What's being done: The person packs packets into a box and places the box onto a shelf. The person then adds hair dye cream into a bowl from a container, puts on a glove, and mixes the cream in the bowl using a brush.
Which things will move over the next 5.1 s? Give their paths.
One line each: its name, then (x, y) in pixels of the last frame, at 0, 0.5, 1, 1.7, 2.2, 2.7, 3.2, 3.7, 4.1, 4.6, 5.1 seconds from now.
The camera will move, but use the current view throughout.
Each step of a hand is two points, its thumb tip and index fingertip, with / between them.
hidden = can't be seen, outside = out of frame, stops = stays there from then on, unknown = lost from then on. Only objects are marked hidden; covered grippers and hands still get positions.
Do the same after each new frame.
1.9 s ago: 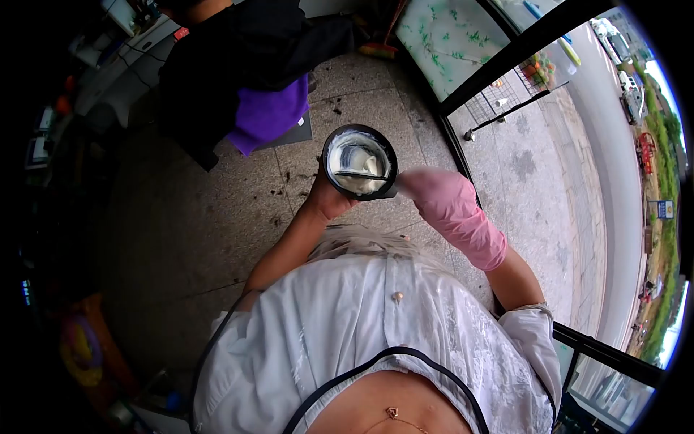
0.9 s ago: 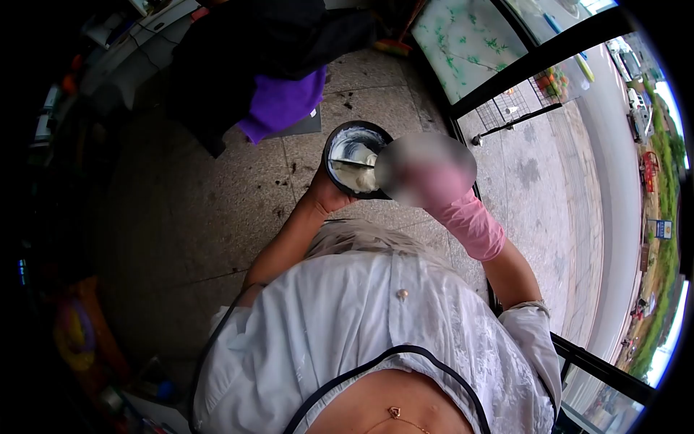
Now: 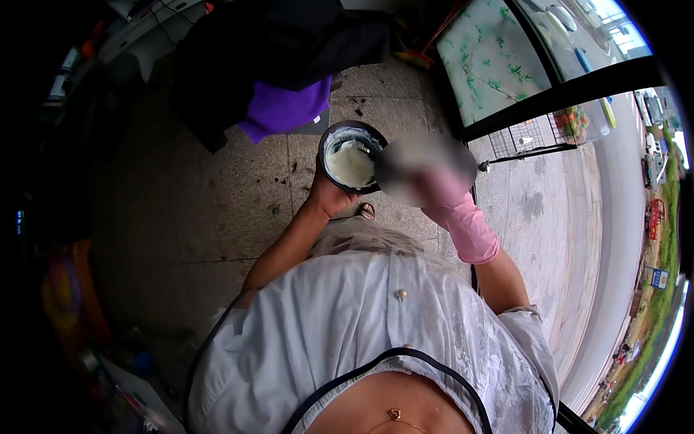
black mixing bowl: (354, 157) (357, 126) (344, 128) (338, 126) (359, 129) (361, 130) (355, 128) (368, 137) (353, 132) (364, 137) (363, 138)
black hair dye brush: (369, 153) (375, 132) (361, 112) (361, 117) (378, 127) (378, 113) (388, 132) (376, 115) (373, 122) (387, 123) (380, 140)
left hand: (329, 146)/(361, 145) (328, 120)/(358, 110) (318, 115)/(342, 104) (312, 114)/(336, 105) (359, 126)/(361, 107) (340, 118)/(366, 109) (321, 124)/(356, 121) (341, 121)/(372, 119) (326, 125)/(359, 120) (341, 126)/(367, 123) (338, 128)/(368, 122)
right hand: (402, 179)/(405, 181) (400, 138)/(405, 137) (392, 111)/(398, 110) (394, 112)/(396, 110) (405, 115)/(406, 114) (412, 106)/(409, 102) (414, 132)/(412, 141) (413, 106)/(399, 103) (410, 127)/(395, 125) (416, 126)/(409, 121) (420, 132)/(399, 125)

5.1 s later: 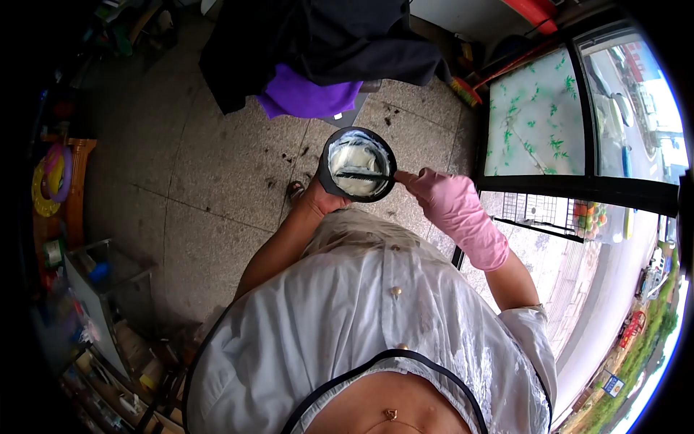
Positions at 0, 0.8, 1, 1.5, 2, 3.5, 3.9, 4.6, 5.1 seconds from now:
black mixing bowl: (359, 164) (357, 160) (361, 162) (355, 156) (341, 153) (215, 148) (203, 147) (194, 149) (201, 143)
black hair dye brush: (371, 177) (370, 176) (387, 154) (377, 178) (360, 156) (216, 152) (209, 160) (198, 153) (197, 155)
left hand: (337, 144)/(371, 149) (334, 144)/(366, 141) (341, 140)/(370, 142) (335, 139)/(363, 132) (313, 141)/(344, 131) (196, 137)/(222, 130) (183, 136)/(209, 128) (175, 140)/(203, 129) (182, 136)/(205, 127)
right hand: (416, 183)/(397, 168) (414, 188)/(399, 175) (425, 175)/(411, 165) (406, 188)/(402, 191) (386, 179)/(390, 176) (245, 162)/(247, 159) (224, 171)/(231, 176) (219, 175)/(223, 172) (205, 180)/(214, 177)

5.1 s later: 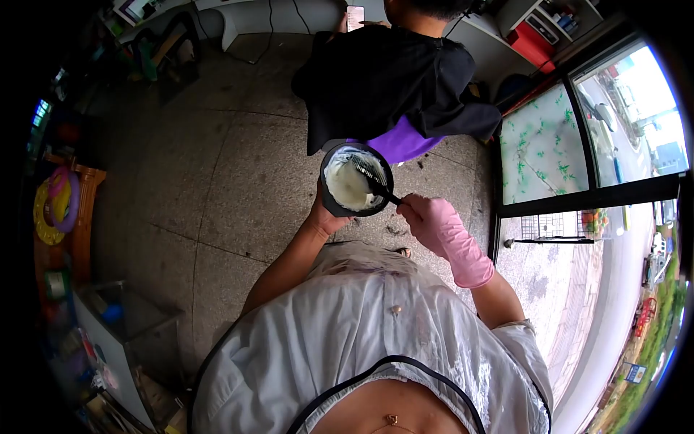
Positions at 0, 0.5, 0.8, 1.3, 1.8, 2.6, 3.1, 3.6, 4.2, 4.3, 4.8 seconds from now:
black mixing bowl: (357, 179) (361, 187) (358, 183) (363, 183) (364, 187) (364, 181) (369, 192) (363, 182) (359, 179) (358, 178) (364, 177)
black hair dye brush: (381, 190) (376, 197) (375, 201) (382, 181) (379, 197) (389, 199) (375, 182) (379, 173) (384, 199) (383, 183) (379, 177)
left hand: (332, 169)/(358, 164) (337, 168)/(369, 171) (344, 166)/(369, 167) (347, 163)/(377, 165) (350, 166)/(375, 168) (336, 164)/(368, 172) (354, 167)/(381, 174) (338, 161)/(371, 170) (339, 162)/(369, 168) (340, 161)/(368, 164) (350, 160)/(373, 161)
right hand: (400, 214)/(401, 212) (403, 208)/(406, 205) (406, 207)/(408, 206) (413, 200)/(414, 197) (416, 207)/(413, 201) (414, 209)/(406, 211) (429, 190)/(407, 178) (411, 199)/(397, 190) (413, 209)/(403, 200) (413, 205)/(400, 193) (424, 199)/(408, 184)

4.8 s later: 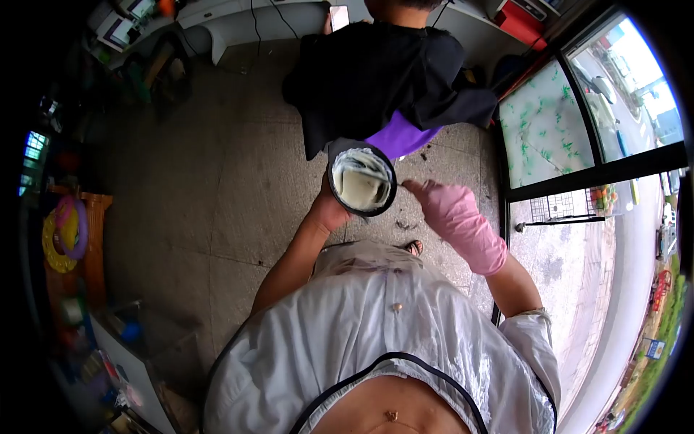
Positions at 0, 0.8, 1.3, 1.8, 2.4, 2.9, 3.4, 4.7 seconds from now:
black mixing bowl: (362, 178) (406, 165) (434, 174) (443, 177) stops
black hair dye brush: (376, 177) (431, 184) (468, 196) (473, 177) (470, 173) (475, 187) (460, 179) (463, 190)
left hand: (346, 162)/(370, 160) (384, 152)/(408, 145) (413, 166)/(435, 161) (421, 168)/(447, 165) (419, 172)/(444, 167) (422, 169)/(444, 166) (424, 169)/(443, 162) (421, 168)/(447, 167)
right hand: (424, 194)/(406, 180) (458, 196)/(453, 192) (494, 203)/(492, 200) (496, 196)/(495, 191) (493, 187)/(496, 189) (498, 190)/(502, 192) (492, 191)/(495, 194) (494, 196)/(496, 196)

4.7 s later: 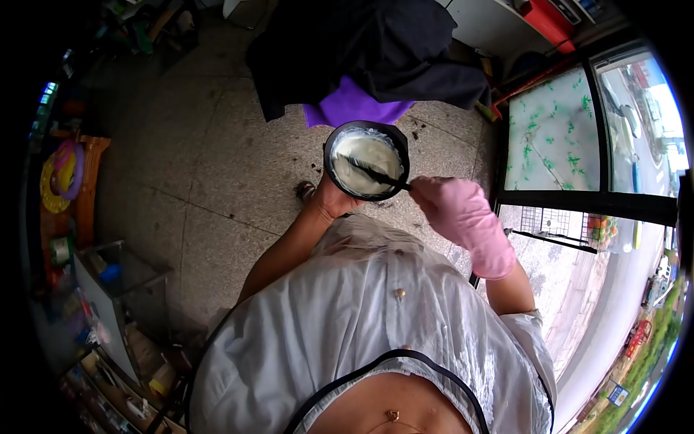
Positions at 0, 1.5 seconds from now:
right hand: (422, 190)/(427, 191) (426, 181)/(417, 173)

